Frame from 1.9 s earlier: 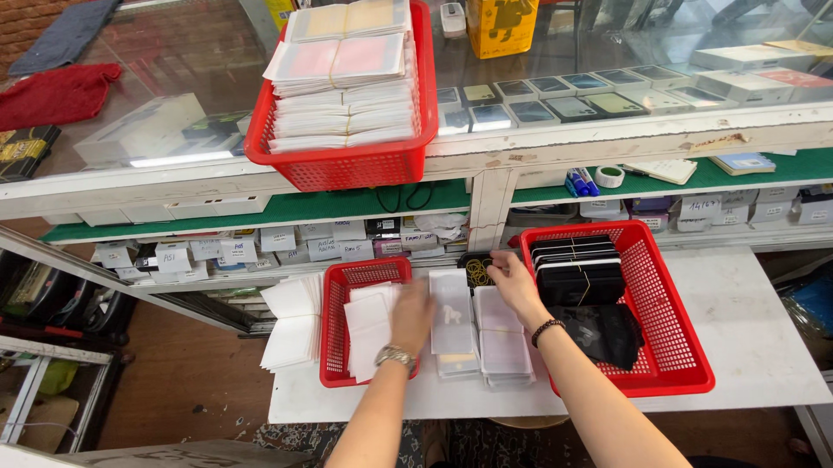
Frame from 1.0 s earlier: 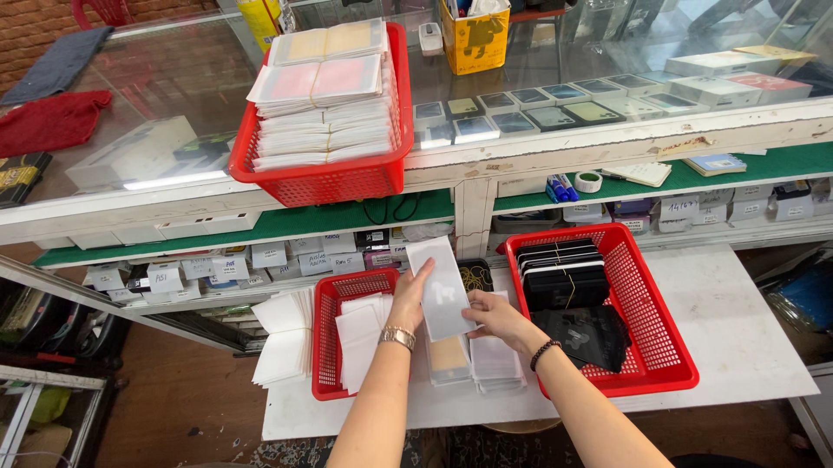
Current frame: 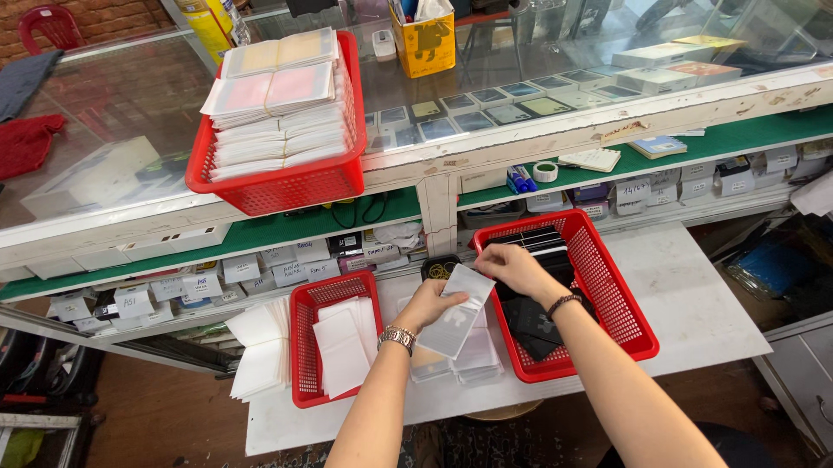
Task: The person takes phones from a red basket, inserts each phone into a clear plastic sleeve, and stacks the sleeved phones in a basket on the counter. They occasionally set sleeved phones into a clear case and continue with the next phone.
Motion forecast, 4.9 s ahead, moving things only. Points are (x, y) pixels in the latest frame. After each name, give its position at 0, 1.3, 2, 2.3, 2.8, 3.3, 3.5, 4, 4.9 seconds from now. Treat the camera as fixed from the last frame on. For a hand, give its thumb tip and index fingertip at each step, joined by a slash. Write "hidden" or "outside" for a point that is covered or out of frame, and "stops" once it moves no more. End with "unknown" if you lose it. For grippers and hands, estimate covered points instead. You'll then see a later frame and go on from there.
translucent white sleeve: (456, 312) (347, 337) stops
black screen protector: (458, 308) (539, 310) (554, 311) (562, 301) (562, 297) hidden hidden hidden hidden
stack of black screen protectors: (536, 325) (536, 325) (555, 308) (563, 297) (565, 288) (571, 269) (557, 267) (555, 288) (554, 288)
left hand: (471, 297)/(469, 299) (425, 296)/(402, 266) (529, 308)/(532, 297) (530, 313)/(529, 292) (531, 311)/(532, 291) (552, 282)/(544, 255) (544, 257)/(533, 254) (537, 267)/(530, 280) (551, 264)/(508, 269)
right hand: (479, 264)/(480, 263) (564, 276)/(570, 273) (589, 291)/(589, 296) (583, 299)/(582, 304) (568, 290)/(568, 299) (565, 282)/(574, 276) (551, 280)/(560, 264) (573, 275)/(561, 267) (530, 302)/(559, 271)

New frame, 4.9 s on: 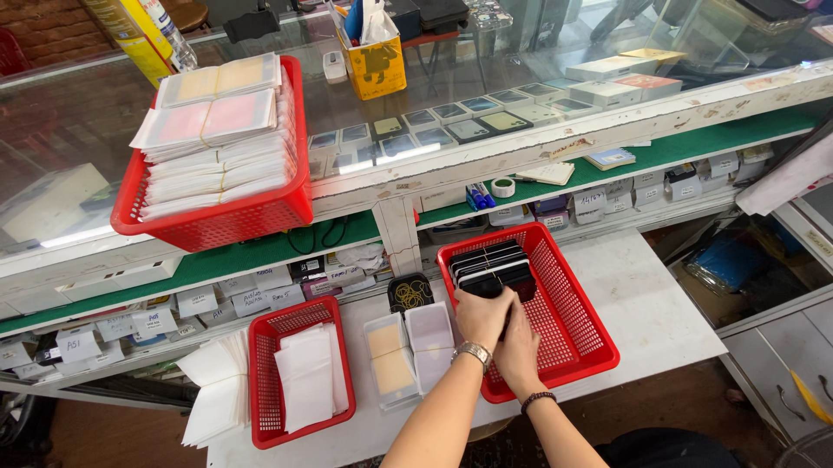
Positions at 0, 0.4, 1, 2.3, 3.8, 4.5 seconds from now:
stack of black screen protectors: (505, 319) (462, 288) (389, 306) (361, 309) (366, 368) (387, 374)
left hand: (508, 289)/(467, 294) (431, 260)/(451, 276) (397, 300)/(388, 283) (341, 287)/(368, 292) (363, 354)/(381, 338) (395, 376)/(389, 320)
right hand: (490, 328)/(517, 294) (480, 308)/(468, 261) (405, 305)/(387, 303) (398, 272)/(398, 275) (375, 281)/(381, 291) (377, 289)/(383, 287)

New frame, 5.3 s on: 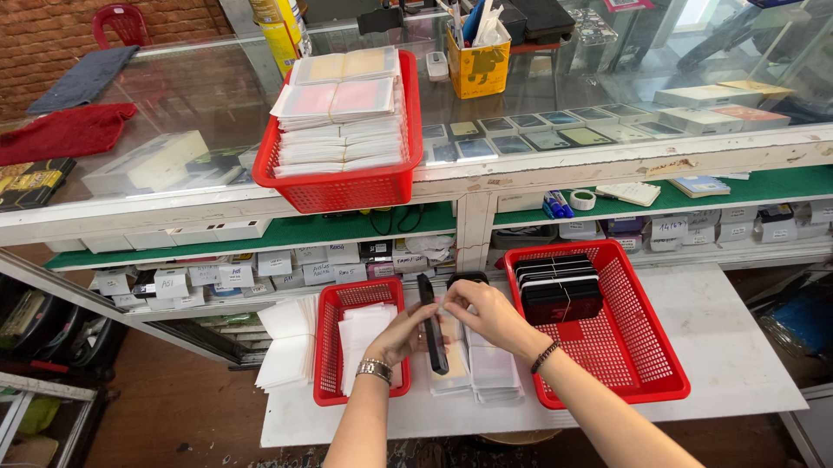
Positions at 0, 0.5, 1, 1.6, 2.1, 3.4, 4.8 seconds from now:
stack of black screen protectors: (432, 324) (459, 295) (470, 290) (591, 303) (572, 299) (570, 307) (570, 307)
yellow rubber band: (439, 307) (462, 312) (466, 296) (588, 305) hidden (574, 307) (574, 307)
bundle of sleeved purple screen protectors: (493, 360) (493, 360) (493, 360) (493, 360) (493, 360) (489, 341) (436, 314)
yellow rubber band: (492, 346) (492, 346) (492, 346) (492, 346) (492, 346) hidden (451, 326)
left hand: (436, 307)/(443, 304) (459, 284)/(450, 264) (481, 281)/(458, 256) (531, 274)/(514, 258) (501, 289)/(493, 281) (463, 323)/(450, 314) (428, 288)/(441, 291)
right hand: (449, 308)/(453, 304) (458, 337)/(468, 287) (501, 285)/(468, 295) (583, 291)/(584, 293) (567, 285)/(572, 305) (476, 334)/(512, 305) (453, 337)/(459, 334)

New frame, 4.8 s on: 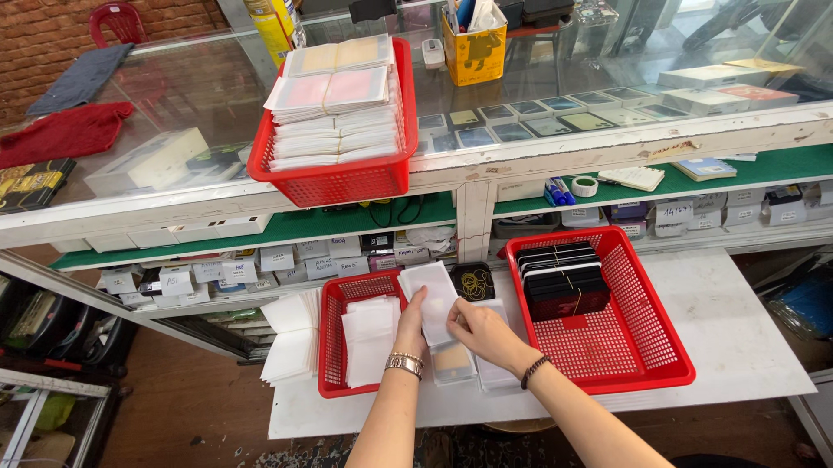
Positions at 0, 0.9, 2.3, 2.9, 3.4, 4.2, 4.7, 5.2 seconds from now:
bundle of sleeved purple screen protectors: (433, 303) (448, 293) (457, 321) stops
yellow rubber band: (452, 316) (473, 262) hidden hidden hidden hidden hidden hidden
translucent white sleeve: hidden (452, 308) (452, 289) (484, 332) (472, 306) (370, 330) stops
purple screen protector: hidden hidden (449, 280) (503, 270) (565, 270) stops
translucent white sleeve: hidden hidden hidden hidden hidden (445, 313) (458, 287) (473, 287)
purple screen protector: hidden hidden hidden hidden hidden (450, 320) (464, 294) (467, 276)
left hand: (426, 278)/(440, 281) (457, 302)/(441, 293) (443, 269)/(449, 270) (490, 312)/(490, 317) (460, 280)/(462, 281) (377, 316)/(338, 301) (436, 277)/(393, 259) (478, 275)/(481, 274)
right hand: (452, 326)/(458, 323) (465, 260)/(474, 245) (470, 310)/(461, 307) (529, 237)/(527, 233) (587, 268)/(597, 269) (441, 324)/(482, 295) (472, 304)/(480, 296) (489, 292)/(489, 283)

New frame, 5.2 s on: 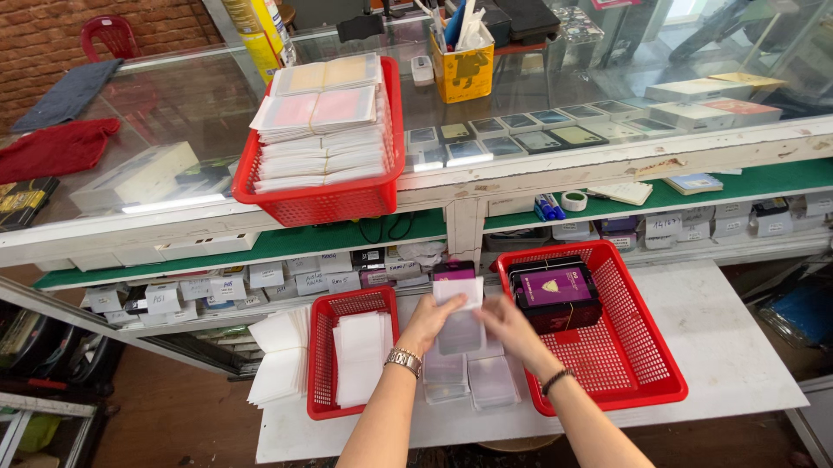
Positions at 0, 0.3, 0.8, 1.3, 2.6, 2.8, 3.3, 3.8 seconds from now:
translucent white sleeve: (459, 313) (480, 337) (403, 325) (367, 348) (357, 354) (357, 354) hidden hidden
purple screen protector: (457, 294) (501, 290) (553, 279) (552, 277) hidden hidden hidden hidden
translucent white sleeve: hidden hidden (447, 339) (443, 338) (451, 338) (396, 337) (366, 348) (356, 355)
purple screen protector: hidden hidden (447, 342) (443, 340) (556, 269) (559, 279) stops
translucent white sleeve: hidden hidden hidden hidden hidden (447, 340) (447, 340) (443, 310)
purple screen protector: hidden hidden hidden hidden hidden (447, 343) (447, 343) (444, 313)
left hand: (468, 294)/(471, 293) (495, 322)/(495, 320) (401, 302)/(380, 304) (376, 340)/(336, 313) (465, 316)/(462, 314) (397, 305)/(367, 294) (389, 336)/(351, 295) (435, 289)/(415, 281)
right hand: (479, 312)/(480, 302) (520, 273)/(514, 268) (581, 273)/(603, 266) (437, 353)/(475, 317) (591, 258)/(592, 259) (589, 271)/(585, 273) (451, 331)/(476, 313) (455, 314)/(455, 307)

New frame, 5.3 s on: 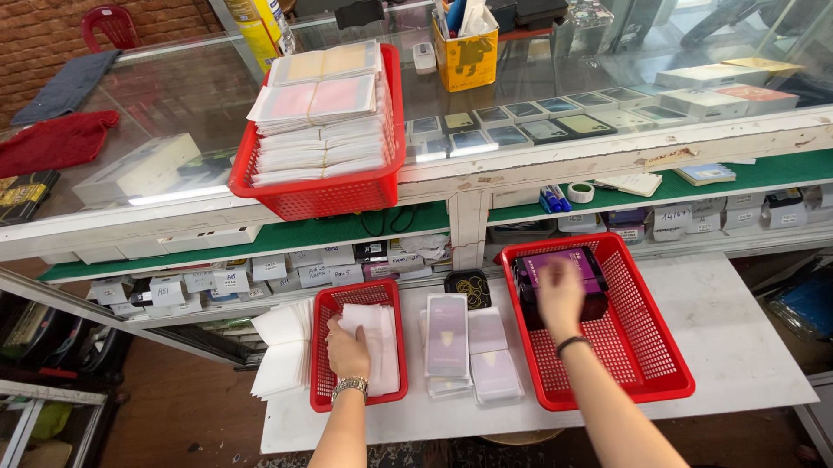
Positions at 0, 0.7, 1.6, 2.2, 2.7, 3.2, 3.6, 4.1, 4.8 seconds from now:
translucent white sleeve: (446, 335) (447, 310) (473, 339) (370, 346) (362, 351) (362, 351) (362, 351) (362, 351) hidden
purple screen protector: (446, 338) (447, 313) (567, 259) (551, 270) stops
translucent white sleeve: hidden hidden hidden (446, 334) (457, 323) (458, 293) (489, 335) (429, 306) (354, 342)
purple screen protector: hidden hidden hidden (446, 337) (457, 325) (456, 283) (511, 293) (561, 270) (571, 278)
left hand: (362, 322)/(335, 310) (429, 289)/(401, 273) (492, 322)/(490, 320) (375, 327)/(328, 291) (435, 307)/(415, 280) (455, 269)/(461, 269) (507, 315)/(506, 316) (429, 277)/(411, 280) (396, 298)/(399, 262)
right hand: (539, 264)/(550, 256) (454, 320)/(454, 314) (605, 246)/(604, 245) (543, 260)/(558, 247) (454, 330)/(474, 309) (470, 312)/(462, 304) (522, 266)/(515, 265) (598, 253)/(607, 254) (436, 336)/(469, 299)

